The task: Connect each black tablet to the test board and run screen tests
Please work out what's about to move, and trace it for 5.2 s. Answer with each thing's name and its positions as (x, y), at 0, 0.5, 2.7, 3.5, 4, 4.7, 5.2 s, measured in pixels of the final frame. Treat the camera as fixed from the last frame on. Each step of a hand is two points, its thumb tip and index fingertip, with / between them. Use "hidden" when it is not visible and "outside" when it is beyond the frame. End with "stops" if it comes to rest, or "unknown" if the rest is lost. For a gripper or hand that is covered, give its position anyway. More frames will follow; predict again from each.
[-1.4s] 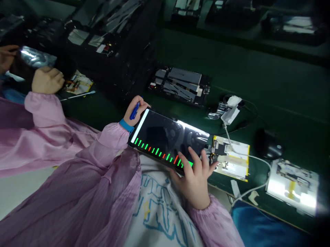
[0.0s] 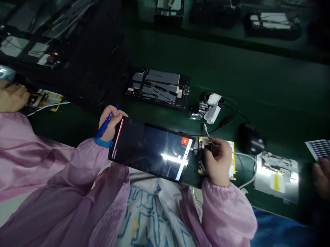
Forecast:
right hand: (207, 150)/(208, 141) (214, 146)/(213, 140) (187, 173)/(206, 150) (214, 153)/(214, 144) (207, 155)/(198, 154) (205, 157)/(204, 158) (207, 155)/(206, 156)

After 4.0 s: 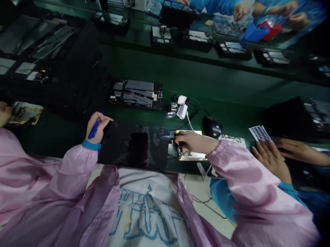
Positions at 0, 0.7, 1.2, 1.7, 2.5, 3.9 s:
black tablet: (134, 146) (135, 147) (135, 148) (138, 153) (129, 145) (127, 146)
blue pen: (95, 127) (96, 128) (96, 129) (63, 171) (99, 162) (127, 153)
left hand: (109, 120)/(102, 121) (109, 120)/(102, 122) (111, 123)/(102, 123) (87, 160)/(89, 162) (112, 159)/(124, 161) (145, 158)/(142, 157)
right hand: (184, 146)/(177, 147) (182, 147)/(182, 149) (182, 145)/(182, 146) (178, 160)/(172, 154) (139, 161)/(137, 150) (147, 157)/(145, 159)

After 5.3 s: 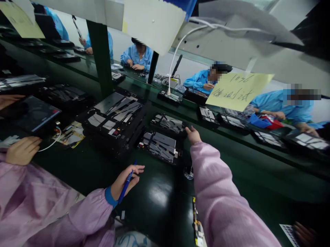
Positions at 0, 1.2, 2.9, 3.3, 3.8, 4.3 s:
black tablet: (160, 147) (153, 217) (181, 246) (182, 236) (202, 242) (202, 242)
blue pen: (127, 184) (113, 192) (99, 234) (168, 213) (204, 224) (199, 216)
left hand: (140, 178)/(138, 176) (125, 188)/(123, 185) (120, 236)/(114, 223) (178, 216)/(174, 212) (214, 222)/(210, 219) (207, 216)/(205, 213)
right hand: (185, 125)/(185, 124) (183, 211)/(186, 200) (213, 233)/(199, 216) (196, 230)/(192, 213) (223, 231)/(221, 229) (210, 227)/(208, 215)

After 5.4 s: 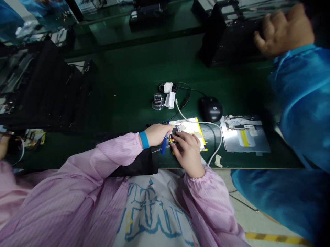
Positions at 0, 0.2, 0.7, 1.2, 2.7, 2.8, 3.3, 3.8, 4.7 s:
blue pen: (164, 141) (163, 144) (166, 142) (167, 142) (165, 149) (165, 149) (165, 149) (165, 149) (86, 132)
left hand: (167, 136)/(167, 137) (168, 135)/(167, 138) (168, 136)/(168, 137) (169, 135)/(169, 136) (165, 142)/(167, 145) (165, 143)/(167, 145) (165, 143)/(167, 146) (165, 144)/(167, 145) (101, 125)/(98, 129)
right hand: (172, 143)/(171, 137) (172, 144)/(171, 137) (172, 143)/(171, 137) (175, 145)/(169, 136) (178, 148)/(173, 141) (178, 148)/(173, 141) (178, 148)/(173, 141) (178, 148)/(173, 141) (171, 136)/(171, 136)

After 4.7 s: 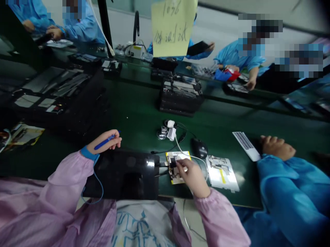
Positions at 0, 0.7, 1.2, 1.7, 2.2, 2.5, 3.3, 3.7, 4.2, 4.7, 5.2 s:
black tablet: (124, 174) (124, 174) (124, 174) (124, 174) (124, 174) (124, 174) (129, 171) (131, 172) (134, 170) stops
blue pen: (106, 142) (109, 150) (110, 150) (108, 150) (98, 147) (78, 163) (89, 150) (86, 153) (87, 155) stops
small stack of black tablets: (181, 89) (174, 93) (166, 93) (153, 102) (126, 121) (129, 121) stops
left hand: (122, 139)/(117, 141) (120, 145)/(115, 146) (120, 146)/(114, 146) (118, 146)/(113, 146) (111, 140)/(106, 142) (91, 155)/(86, 155) (106, 146)/(104, 148) (104, 147)/(100, 150) (102, 148)/(99, 152) stops
right hand: (177, 162)/(175, 163) (188, 98)/(188, 104) (181, 98)/(179, 100) (170, 103)/(166, 105) (149, 116)/(148, 116) (181, 145)/(180, 143) (175, 164)/(176, 158) (174, 168)/(177, 156) (126, 192)/(130, 170) (114, 195)/(108, 185) (114, 196)/(112, 190)

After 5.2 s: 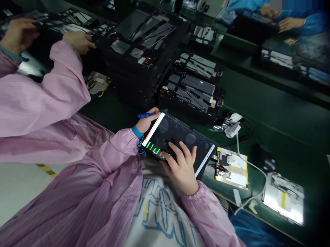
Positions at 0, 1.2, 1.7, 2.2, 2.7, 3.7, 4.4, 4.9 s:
clear protective film: hidden (172, 141) (253, 203) (212, 179) (174, 159) (292, 138) (187, 153) hidden
left hand: (163, 113)/(157, 117) (161, 113)/(155, 115) (161, 114)/(156, 114) (161, 116)/(158, 114) (161, 112)/(159, 110) stops
right hand: (163, 160)/(163, 154) (190, 146)/(188, 147) (301, 180)/(309, 182) (324, 192)/(317, 195) (164, 195)/(162, 170) (322, 121)/(285, 117) (213, 152)/(210, 137) (180, 154)/(176, 151)

